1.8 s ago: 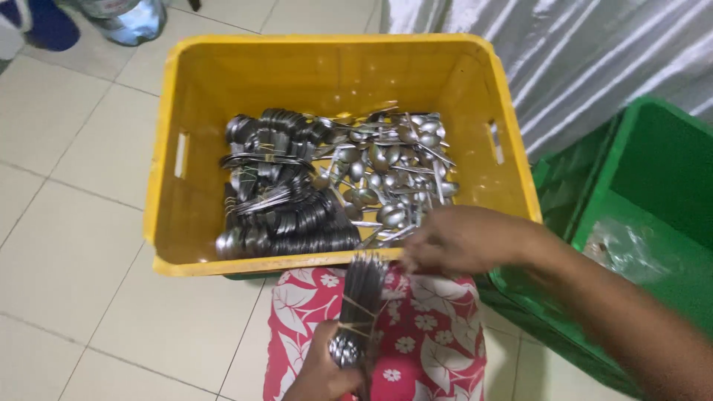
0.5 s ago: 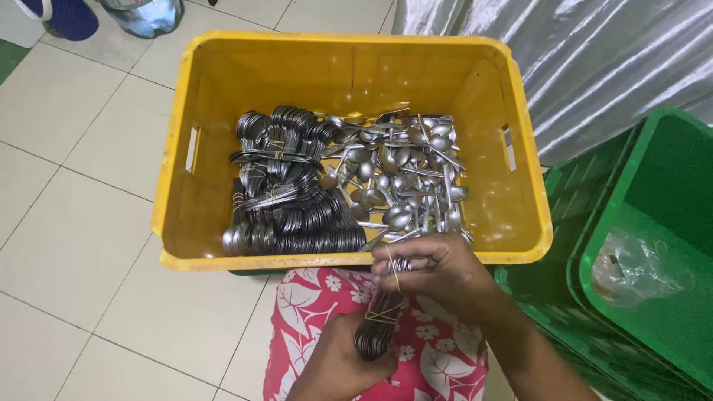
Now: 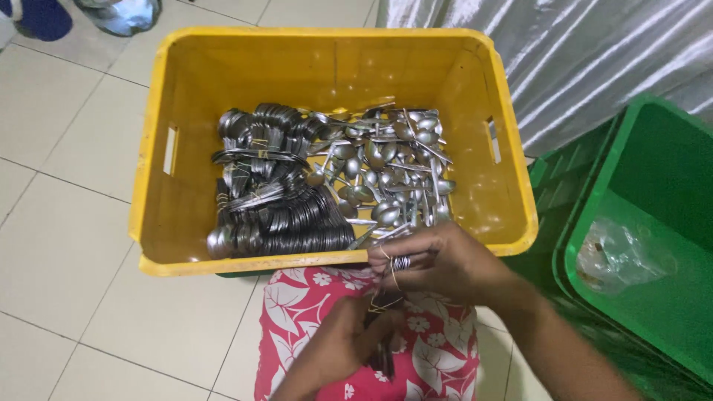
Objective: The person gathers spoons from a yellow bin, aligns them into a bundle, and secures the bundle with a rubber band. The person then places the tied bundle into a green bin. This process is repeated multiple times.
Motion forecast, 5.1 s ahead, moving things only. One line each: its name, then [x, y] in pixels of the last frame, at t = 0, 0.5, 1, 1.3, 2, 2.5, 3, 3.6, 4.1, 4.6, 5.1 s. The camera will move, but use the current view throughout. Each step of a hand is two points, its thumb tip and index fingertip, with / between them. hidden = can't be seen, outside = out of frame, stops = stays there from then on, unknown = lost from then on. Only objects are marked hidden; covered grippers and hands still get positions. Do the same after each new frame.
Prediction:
tied bundle of spoons: [387, 312] [388, 319] [388, 334] [373, 339] [371, 332] [382, 321] [372, 312] [371, 310] [374, 321] [380, 328] [381, 338]
yellow rubber band: [392, 275] [393, 272] [390, 285] [376, 316] [387, 331] [386, 306] [369, 300] [361, 300] [404, 305] [394, 314] [397, 320]
left hand: [397, 319]/[401, 324] [395, 324]/[399, 334] [387, 316]/[394, 337] [380, 326]/[380, 360] [357, 316]/[384, 334] [365, 331]/[376, 321] [368, 320]/[365, 303] [362, 327]/[361, 317] [368, 325]/[370, 308] [371, 336]/[385, 306] [392, 344]/[390, 328]
right hand: [387, 285]/[373, 258] [387, 286]/[369, 253] [395, 297]/[369, 278] [404, 267]/[408, 299] [418, 317]/[442, 334] [408, 290]/[400, 294] [391, 294]/[376, 285] [373, 282]/[365, 294] [392, 299]/[367, 253] [376, 326]/[361, 306] [381, 335]/[381, 324]

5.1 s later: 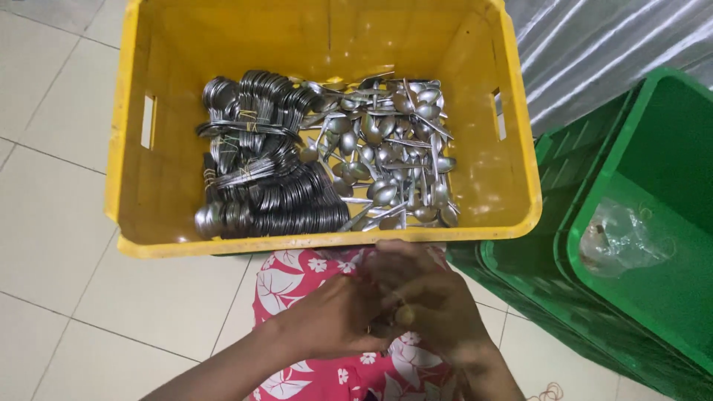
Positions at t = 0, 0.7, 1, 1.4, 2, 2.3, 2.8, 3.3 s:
tied bundle of spoons: [381, 323] [371, 342] [373, 330] [415, 309] [440, 330] [438, 340] [405, 340] [406, 348]
yellow rubber band: [398, 305] [398, 317] [416, 294] [420, 299] [445, 325] [442, 337] [417, 337] [432, 349]
left hand: [392, 329]/[389, 313] [406, 339]/[406, 325] [390, 306]/[394, 313] [413, 304]/[408, 312] [432, 319]/[427, 317] [430, 324]/[429, 325] [395, 365]/[368, 310] [377, 356]/[384, 305]
right hand: [381, 320]/[382, 309] [399, 325]/[406, 318] [410, 302]/[414, 294] [431, 299]/[422, 296] [453, 324]/[443, 320] [445, 328]/[434, 328] [461, 320]/[447, 317] [449, 363]/[440, 355]

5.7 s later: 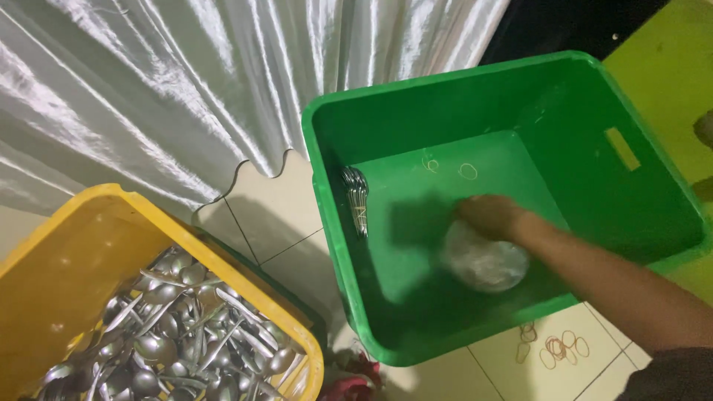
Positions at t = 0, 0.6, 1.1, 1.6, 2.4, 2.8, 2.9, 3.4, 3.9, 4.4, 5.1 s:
clear plastic bag of rubber bands: [486, 256] [438, 270] hidden hidden hidden hidden hidden hidden hidden hidden hidden
loose bunch of metal spoons: hidden hidden [137, 279] [44, 339] [89, 298] [32, 351] [20, 351] [52, 301] [52, 341] [37, 341] [20, 333]
right hand: [472, 224]/[461, 215] [252, 241]/[229, 225] [140, 301]/[138, 294] [34, 336]/[11, 327] [44, 283]/[15, 273] [34, 370]/outside [19, 362]/outside [25, 324]/[3, 317] [4, 314]/outside outside/[2, 345] outside

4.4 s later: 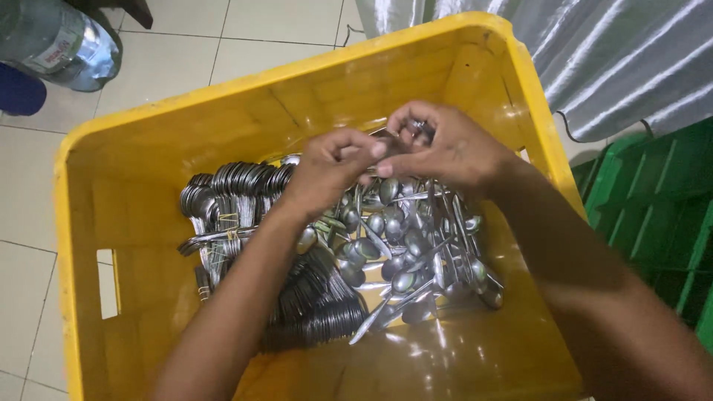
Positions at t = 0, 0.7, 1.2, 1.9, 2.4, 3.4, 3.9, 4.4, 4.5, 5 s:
loose bunch of metal spoons: [421, 156] [422, 141] [421, 156] [421, 146] [446, 146] [427, 177] [427, 157] [442, 153] [440, 156] [435, 168]
left hand: [374, 149]/[374, 148] [358, 176]/[362, 178] [347, 173]/[345, 163] [355, 168]/[339, 177] [281, 166]/[272, 156] [420, 217]/[416, 213] [313, 146]/[287, 160] [319, 157]/[296, 163] [322, 161]/[304, 163] [343, 164]/[334, 157]
right hand: [388, 162]/[390, 138] [373, 149]/[386, 117] [429, 116]/[414, 92] [416, 91]/[427, 75] [430, 94]/[433, 74] [386, 184]/[398, 170] [421, 124]/[409, 90] [425, 103]/[415, 91] [420, 108]/[413, 95] [389, 139]/[392, 122]

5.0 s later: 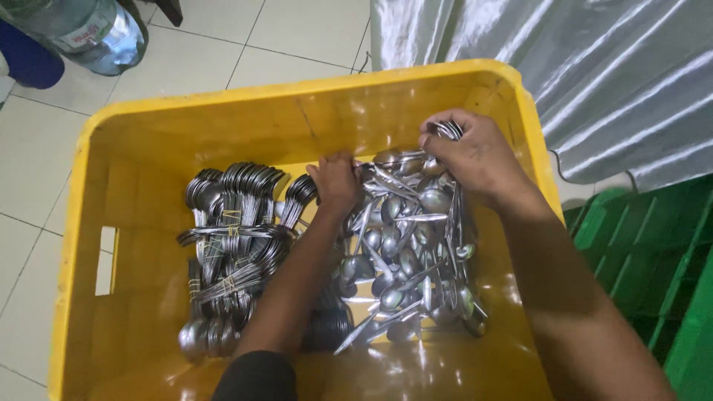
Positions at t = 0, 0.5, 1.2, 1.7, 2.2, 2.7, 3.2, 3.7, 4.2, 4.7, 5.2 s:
loose bunch of metal spoons: [452, 178] [443, 174] [458, 177] [442, 165] [473, 134] [454, 175] [432, 179] [420, 175] [455, 173] [448, 165] [417, 193]
left hand: [358, 168]/[351, 161] [374, 148]/[377, 132] [374, 161]/[364, 161] [370, 125]/[380, 127] [356, 232]/[359, 205] [343, 211]/[345, 196] [342, 218]/[337, 206] [371, 164]/[380, 170] [376, 179]/[376, 180] [362, 257]/[342, 252] [355, 193]/[357, 180]
right hand: [413, 146]/[417, 131] [423, 149]/[414, 130] [444, 125]/[436, 116] [434, 108]/[445, 97] [496, 92]/[507, 56] [413, 144]/[417, 119] [401, 177]/[400, 148] [403, 160]/[389, 139] [421, 138]/[421, 116] [452, 120]/[430, 87] [373, 201]/[376, 171]

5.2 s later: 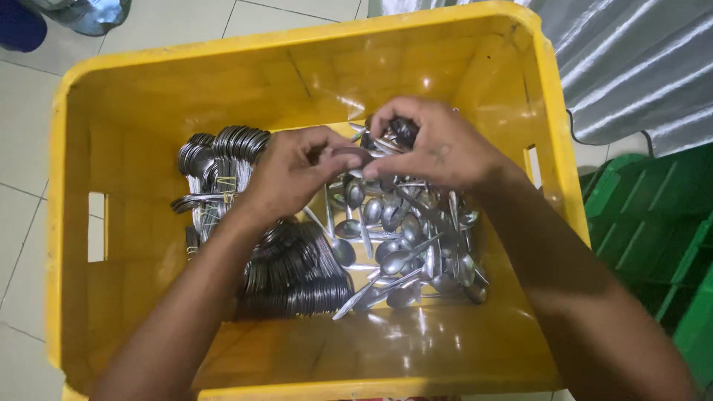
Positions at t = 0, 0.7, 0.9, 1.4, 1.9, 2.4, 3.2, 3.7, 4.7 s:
loose bunch of metal spoons: [418, 167] [431, 150] [440, 141] [422, 159] [431, 150] [394, 174] [452, 159] [450, 131] [420, 164]
left hand: [352, 167]/[354, 154] [337, 214]/[324, 212] [339, 196]/[324, 200] [376, 176]/[370, 179] [366, 204]/[351, 200] [343, 149]/[370, 156] [330, 185]/[324, 215] [362, 189]/[351, 187] [363, 72]/[392, 87]
right hand: [371, 175]/[375, 143] [425, 92]/[428, 91] [436, 93]/[442, 67] [400, 118]/[423, 108] [412, 113]/[408, 107] [367, 175]/[354, 153] [418, 111]/[423, 107] [453, 92]/[469, 54] [413, 122]/[421, 107]

